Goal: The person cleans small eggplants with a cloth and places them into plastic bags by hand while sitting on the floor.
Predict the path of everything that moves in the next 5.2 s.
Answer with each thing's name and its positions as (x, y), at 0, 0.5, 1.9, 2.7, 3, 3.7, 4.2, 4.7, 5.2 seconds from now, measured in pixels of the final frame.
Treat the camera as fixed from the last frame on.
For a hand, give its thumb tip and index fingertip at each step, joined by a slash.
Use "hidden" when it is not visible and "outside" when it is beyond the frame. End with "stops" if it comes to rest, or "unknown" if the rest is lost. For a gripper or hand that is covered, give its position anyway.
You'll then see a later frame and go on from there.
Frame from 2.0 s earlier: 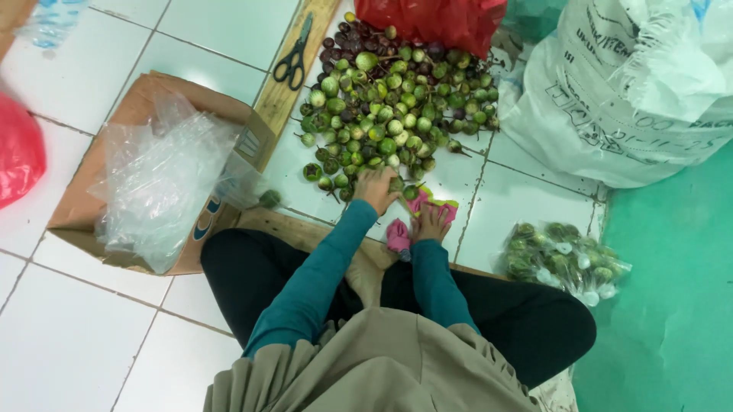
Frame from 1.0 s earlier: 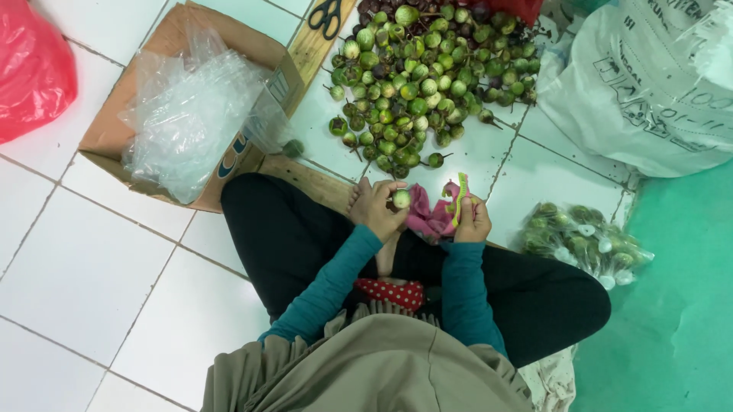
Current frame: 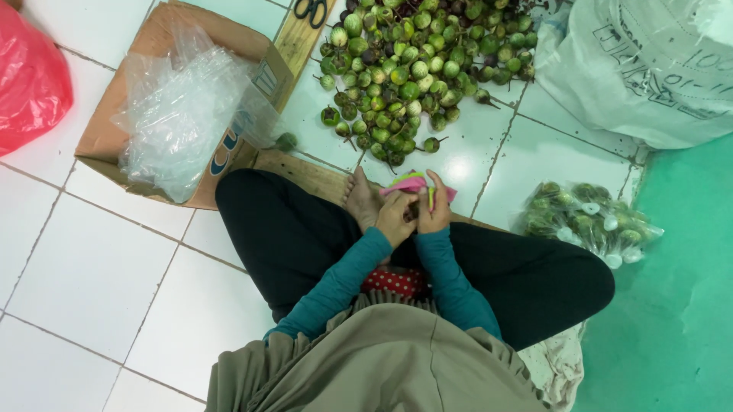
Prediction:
left hand: (418, 213)/(418, 195) (411, 205)/(405, 186) (418, 192)/(414, 204) (413, 198)/(414, 214) (403, 201)/(404, 218) (409, 207)/(410, 201) (406, 204)/(414, 203) (395, 193)/(404, 186) (424, 213)/(426, 198)
right hand: (421, 189)/(430, 171) (410, 200)/(406, 182) (426, 191)/(422, 175) (438, 189)/(439, 175) (404, 197)/(396, 187) (420, 193)/(415, 182) (425, 192)/(420, 183) (437, 191)/(431, 184) (439, 189)/(429, 189)

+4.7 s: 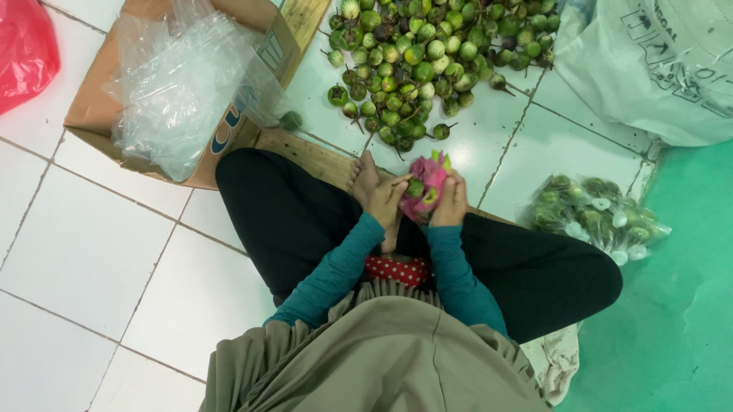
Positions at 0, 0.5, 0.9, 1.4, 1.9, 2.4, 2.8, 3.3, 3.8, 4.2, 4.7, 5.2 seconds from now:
pink cloth with yellow trim: (427, 187) (428, 180) (424, 179) (435, 187) (420, 187) (355, 152) (299, 99) (287, 101) (305, 108) (460, 167) (492, 168) (479, 168)
small green eggplant: (416, 188) (430, 199) (422, 197) (413, 195) (390, 186) (335, 133) (300, 76) (283, 70) (281, 86) (279, 99) (278, 115) (278, 115)
clear plastic bag, partly filled: (270, 105) (270, 105) (270, 105) (270, 105) (270, 105) (270, 105) (268, 88) (270, 94) (268, 90) (265, 99) (267, 107) (274, 108)
left hand: (402, 179)/(412, 172) (431, 201)/(434, 185) (415, 198)/(399, 158) (414, 197)/(404, 163) (378, 184)/(380, 156) (243, 125)/(233, 106) (241, 84)/(234, 78) (245, 83)/(234, 82) (242, 84)/(235, 86) (236, 78)/(236, 78) (246, 86)/(225, 65) (363, 120)/(361, 107)
right hand: (447, 178)/(441, 171) (447, 176)/(437, 176) (407, 184)/(433, 159) (455, 174)/(463, 163) (391, 182)/(398, 179) (328, 138)/(331, 140) (275, 73)/(292, 81) (249, 62)/(260, 58) (282, 81)/(288, 65) (499, 145)/(499, 145) (503, 161)/(505, 140) (469, 172)/(471, 154)

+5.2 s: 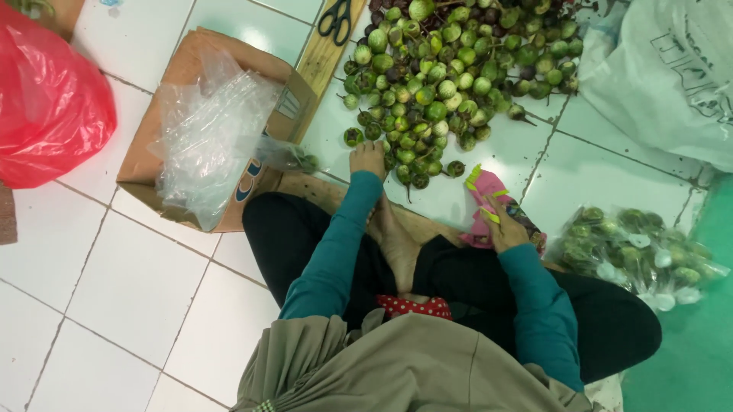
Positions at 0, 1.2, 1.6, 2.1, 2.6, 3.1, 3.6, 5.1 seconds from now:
pink cloth with yellow trim: (495, 208) (467, 217) (483, 228) (470, 215) stops
small pale green eggplant: hidden hidden (462, 243) (466, 242) (470, 242) (474, 241) hidden (448, 231)
left hand: (379, 158)/(377, 146) (450, 238)/(455, 235) (458, 247)/(461, 234) (459, 246)/(457, 226) (454, 242)/(440, 210) (470, 250)/(468, 237) (445, 229)/(443, 225) (451, 238)/(437, 197)
right hand: (484, 213)/(487, 193) (445, 238)/(446, 225) (534, 225)/(517, 209) (461, 224)/(461, 208) (450, 230)/(447, 214) (494, 220)/(491, 206) (445, 234)/(446, 214) (460, 223)/(473, 206)

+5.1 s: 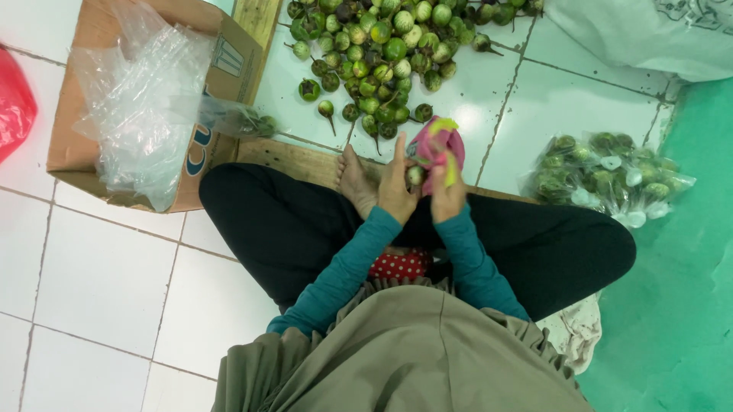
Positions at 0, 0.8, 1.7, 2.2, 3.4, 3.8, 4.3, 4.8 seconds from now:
pink cloth with yellow trim: (439, 154) (427, 155) (433, 149) (432, 152) (436, 161) (432, 157) (422, 161) (429, 166)
left hand: (419, 182)/(398, 138) (422, 189)/(416, 161) (423, 185)/(421, 155) (413, 189)/(399, 140) (416, 189)/(397, 146) (425, 192)/(404, 144) (411, 189)/(394, 139) (413, 191)/(391, 139)
right hand: (426, 164)/(438, 145) (423, 172)/(419, 149) (422, 162)/(420, 160) (406, 168)/(403, 164) (475, 146)/(446, 134) (417, 166)/(444, 138) (398, 183)/(395, 163) (451, 151)/(452, 142)

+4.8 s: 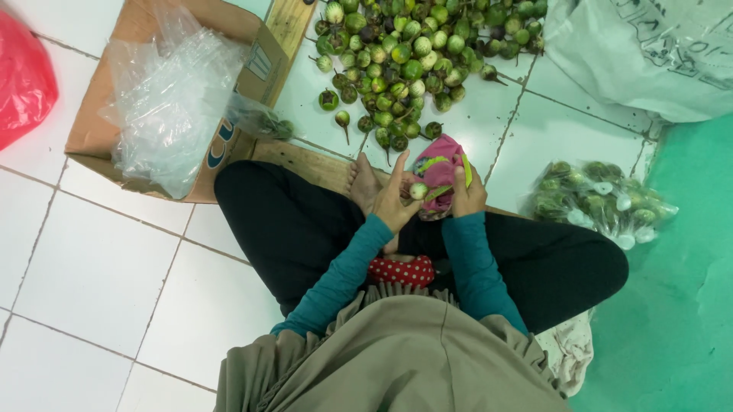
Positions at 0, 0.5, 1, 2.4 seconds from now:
pink cloth with yellow trim: (441, 175) (430, 175) (418, 163) (418, 163)
small pale green eggplant: (418, 190) (406, 175) (325, 149) (287, 79)
clear plastic bag, partly filled: (258, 118) (258, 118) (258, 118) (259, 82)
left hand: (422, 199)/(408, 148) (413, 182)/(385, 143) (331, 157)/(302, 133) (257, 85)/(262, 84)
right hand: (460, 165)/(461, 158) (445, 161)/(449, 166) (331, 144)/(330, 153) (302, 57)/(304, 64)

